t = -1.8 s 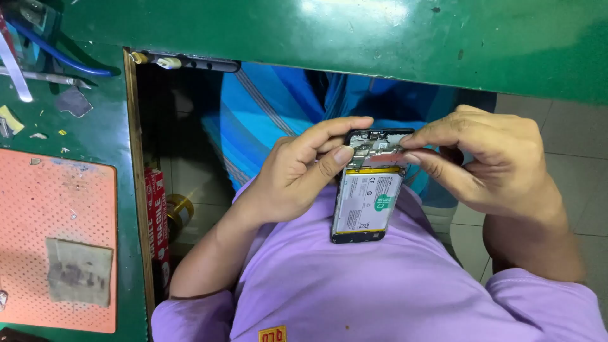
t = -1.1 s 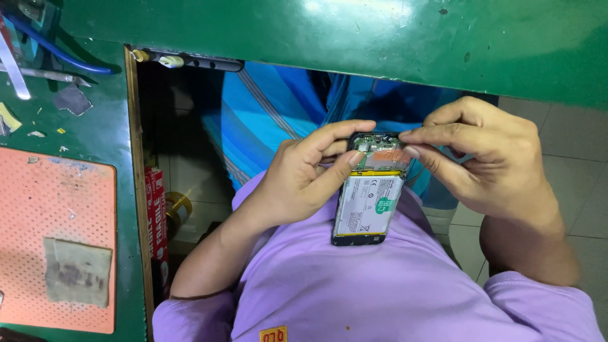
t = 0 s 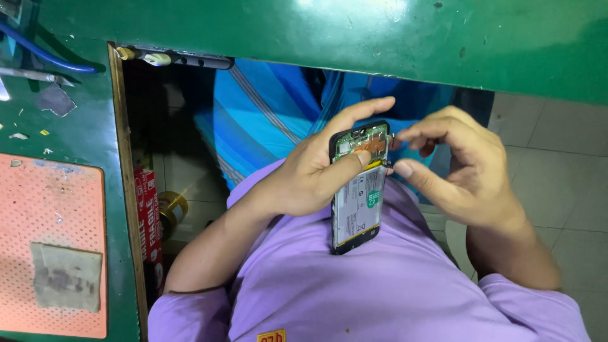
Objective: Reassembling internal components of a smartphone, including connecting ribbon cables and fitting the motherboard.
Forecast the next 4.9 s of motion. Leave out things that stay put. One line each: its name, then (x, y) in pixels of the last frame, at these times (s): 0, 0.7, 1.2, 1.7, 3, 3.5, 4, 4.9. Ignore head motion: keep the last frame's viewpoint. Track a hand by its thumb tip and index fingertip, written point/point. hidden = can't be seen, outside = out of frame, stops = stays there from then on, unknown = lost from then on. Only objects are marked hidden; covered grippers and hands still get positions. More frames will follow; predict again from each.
black smartphone with exposed battery: (360, 187) (353, 190) (353, 198) (347, 194) (355, 180) (353, 169) outside outside
left hand: (368, 152)/(388, 101) (351, 141)/(377, 115) (356, 160)/(381, 128) (346, 154)/(369, 122) (347, 165)/(362, 122) (354, 172)/(374, 126) unknown
right hand: (396, 163)/(404, 137) (360, 223)/(355, 170) (362, 229)/(354, 183) (362, 239)/(361, 164) (370, 241)/(363, 162) (357, 228)/(358, 161) (429, 85)/outside outside

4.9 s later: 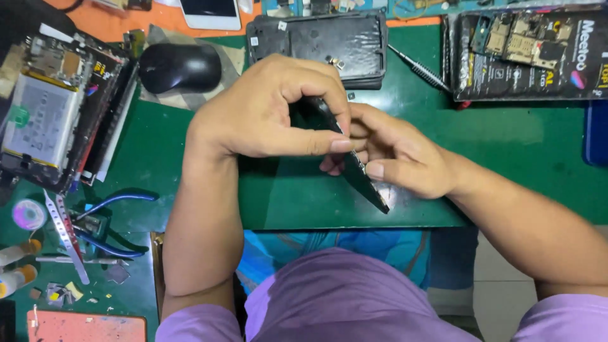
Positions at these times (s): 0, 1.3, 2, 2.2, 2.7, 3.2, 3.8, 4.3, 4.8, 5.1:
black smartphone with exposed battery: (351, 157) (348, 178) (341, 181) stops
left hand: (350, 145)/(344, 132) (356, 174)/(347, 158) (353, 175)/(346, 158) (355, 175)/(346, 159) (354, 174)/(345, 158) (356, 176)/(347, 160) stops
right hand: (366, 166)/(326, 122) (366, 188)/(346, 149) (362, 193)/(338, 155) (363, 192)/(337, 153) (363, 192)/(344, 158) (363, 192)/(346, 161) (365, 192)/(336, 154) stops

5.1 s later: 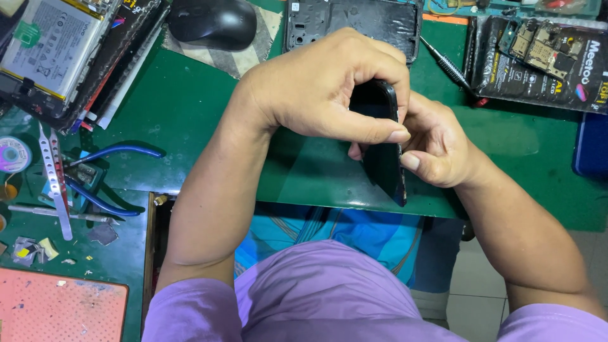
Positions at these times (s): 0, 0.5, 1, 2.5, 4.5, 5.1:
black smartphone with exposed battery: (382, 146) (383, 145) (379, 138) (414, 120) (370, 177) (349, 178)
left hand: (403, 137)/(396, 121) (404, 136)/(397, 122) (403, 124)/(393, 112) (411, 68)/(399, 62) (332, 148)/(328, 144) (319, 159)/(315, 154)
right hand: (403, 157)/(375, 124) (403, 157)/(388, 133) (402, 151)/(368, 106) (580, 179)/(522, 165) outside outside

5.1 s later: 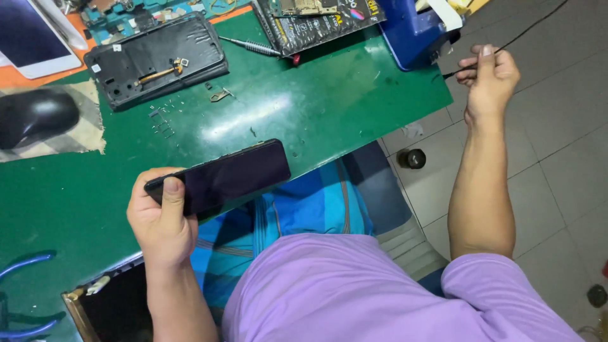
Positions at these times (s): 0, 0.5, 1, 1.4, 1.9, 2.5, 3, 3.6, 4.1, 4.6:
black smartphone with exposed battery: (219, 179) (224, 177) (227, 175) (234, 180) (226, 189) (227, 189) (238, 193) stops
multi-head charging cable with blue-lit meter: hidden hidden (485, 63) (406, 89) (383, 95) (388, 86) (379, 119) (369, 123) (366, 123) (374, 129)
thin black power lead: (518, 38) (498, 22) (473, 64) (447, 105) stops
left hand: (173, 179)/(177, 176) (184, 175)/(187, 174) (190, 171)/(191, 169) (206, 195)/(200, 186) (182, 210)/(197, 211) (185, 212)/(199, 212) (202, 228)/(210, 218) (205, 227)/(216, 218) (210, 224)/(219, 223) (212, 226)/(221, 223)
right hand: (488, 48)/(475, 51) (470, 39)/(485, 26) (453, 82)/(451, 81) (397, 165)/(388, 149) (337, 149)/(335, 147) (328, 135)/(327, 124) (308, 161)/(306, 152) (297, 167)/(296, 162) (295, 173)/(293, 168) (282, 209)/(277, 172)

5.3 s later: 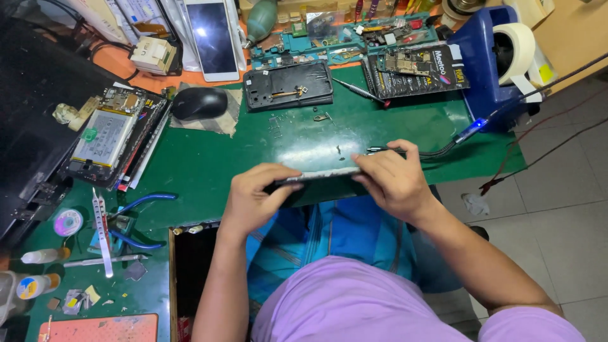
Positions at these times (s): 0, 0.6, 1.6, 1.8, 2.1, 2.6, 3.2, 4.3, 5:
black smartphone with exposed battery: (318, 178) (319, 157) (318, 158) (318, 159) (318, 160) (319, 160) (326, 176) (329, 178) (326, 167)
left hand: (297, 185)/(300, 175) (282, 159)/(271, 123) (281, 156)/(272, 124) (281, 157)/(271, 124) (281, 157)/(271, 124) (282, 157)/(270, 123) (299, 186)/(299, 185) (296, 181)/(300, 180) (297, 178)/(291, 159)
right hand: (354, 174)/(352, 157) (362, 151)/(360, 127) (364, 162)/(364, 129) (362, 162)/(364, 130) (361, 163)/(364, 129) (349, 167)/(366, 130) (366, 173)/(370, 171) (372, 172)/(374, 174) (356, 168)/(367, 145)

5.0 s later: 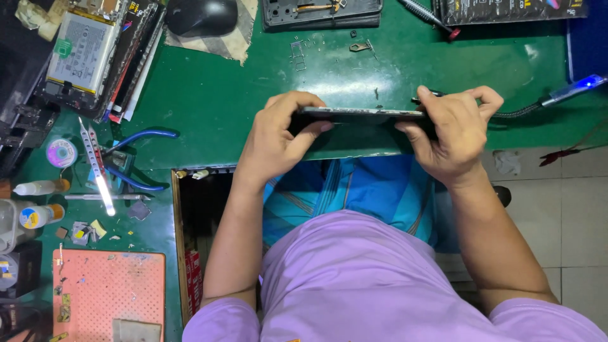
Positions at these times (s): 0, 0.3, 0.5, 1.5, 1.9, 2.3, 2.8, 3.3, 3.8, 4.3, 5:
black smartphone with exposed battery: (361, 117) (353, 108) (350, 109) (348, 111) (348, 112) (350, 112) (349, 115) (351, 114) stops
left hand: (323, 128)/(318, 103) (321, 117)/(305, 71) (327, 124)/(303, 65) (327, 140)/(304, 65) (328, 140)/(303, 64) (327, 146)/(304, 62) (329, 150)/(304, 64) (328, 145)/(305, 67) (321, 139)/(304, 66) (318, 133)/(307, 65) (317, 134)/(306, 67)
right hand: (400, 122)/(420, 93) (381, 124)/(427, 71) (372, 133)/(422, 69) (376, 139)/(427, 76) (376, 139)/(427, 78) (379, 141)/(428, 79) (383, 145)/(424, 79) (380, 140)/(426, 82) (382, 133)/(424, 80) (385, 131)/(420, 79) (382, 131)/(418, 81)

